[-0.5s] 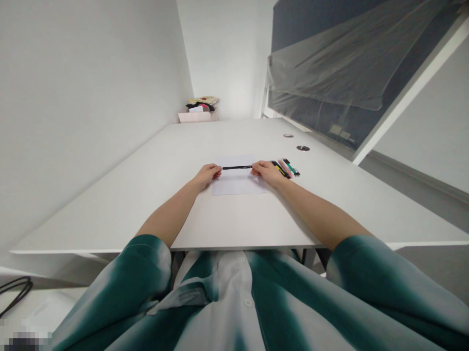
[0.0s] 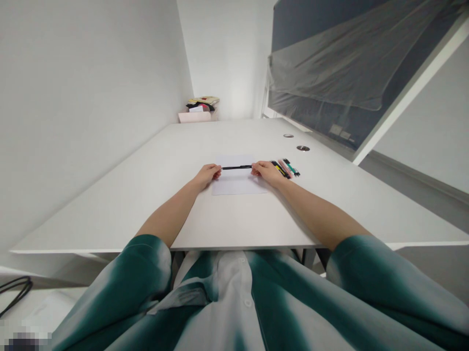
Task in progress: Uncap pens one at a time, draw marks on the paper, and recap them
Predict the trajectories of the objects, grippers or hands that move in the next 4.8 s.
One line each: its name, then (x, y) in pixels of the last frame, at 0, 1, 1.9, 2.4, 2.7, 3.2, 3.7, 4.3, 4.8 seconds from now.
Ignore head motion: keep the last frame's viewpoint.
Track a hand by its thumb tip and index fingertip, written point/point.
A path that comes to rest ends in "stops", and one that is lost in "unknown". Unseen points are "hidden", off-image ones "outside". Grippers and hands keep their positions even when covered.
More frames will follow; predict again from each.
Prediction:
left hand: (223, 166)/(220, 172) (222, 164)/(219, 173) (225, 167)/(221, 172) (228, 170)/(226, 171) (230, 167)/(225, 174) (227, 166)/(222, 176) (227, 174)/(228, 169) (229, 170)/(226, 177) (229, 175)/(230, 173)
right hand: (248, 163)/(252, 171) (248, 162)/(252, 172) (249, 166)/(252, 168) (242, 176)/(242, 177) (244, 173)/(244, 181) (243, 177)/(241, 174) (242, 174)/(240, 176) (243, 177)/(242, 176) (244, 176)/(243, 173)

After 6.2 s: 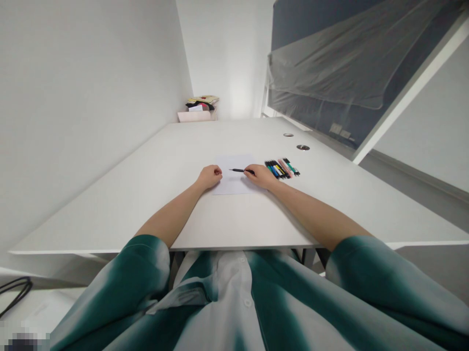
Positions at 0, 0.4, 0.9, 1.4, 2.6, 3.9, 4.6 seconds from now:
black pen barrel: (245, 171) (245, 171) (243, 173) (256, 166) (248, 174) stops
thin ink refill: (232, 170) (232, 170) (230, 172) (229, 168) (234, 174) (238, 175) (242, 178)
left hand: (219, 177)/(221, 176) (220, 180)/(224, 174) (227, 174)/(229, 174) (220, 171)/(222, 172) (225, 176)/(227, 177) (227, 177)/(228, 179) (232, 181)/(233, 180)
right hand: (244, 173)/(243, 173) (244, 173)/(242, 173) (243, 175)/(241, 175) (259, 168)/(256, 167) (252, 175)/(247, 171) (249, 175)/(247, 176) (245, 177)/(244, 178)

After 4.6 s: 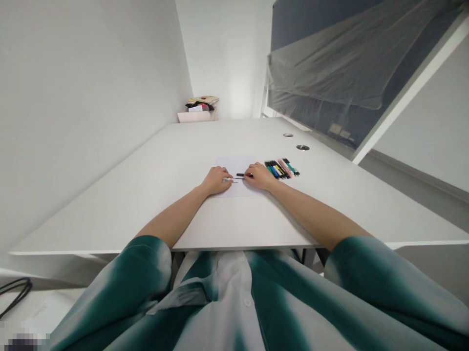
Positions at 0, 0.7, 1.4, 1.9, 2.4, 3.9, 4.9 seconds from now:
left hand: (231, 181)/(233, 180) (215, 175)/(218, 173) (215, 175)/(218, 173) (215, 175)/(218, 173) (215, 175)/(219, 173) (232, 181)/(233, 182) (227, 177)/(229, 178)

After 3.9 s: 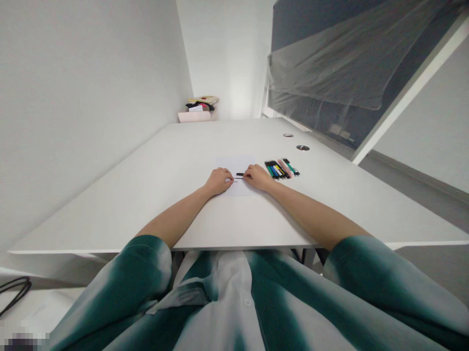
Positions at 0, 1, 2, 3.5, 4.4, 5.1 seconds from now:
left hand: (232, 181)/(233, 182) (227, 177)/(229, 178) (235, 179)/(236, 179) (232, 179)/(233, 178) (234, 178)/(238, 178) (223, 176)/(225, 176)

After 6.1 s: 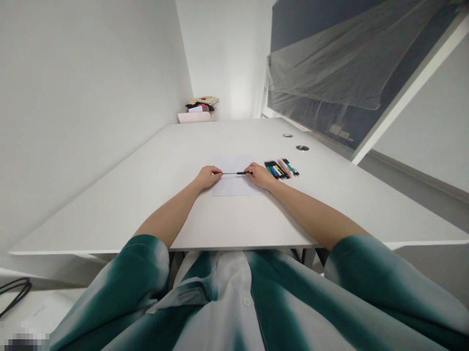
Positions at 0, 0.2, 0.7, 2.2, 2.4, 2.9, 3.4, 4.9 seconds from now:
left hand: (221, 175)/(223, 176) (225, 177)/(227, 177) (227, 177)/(230, 175) stops

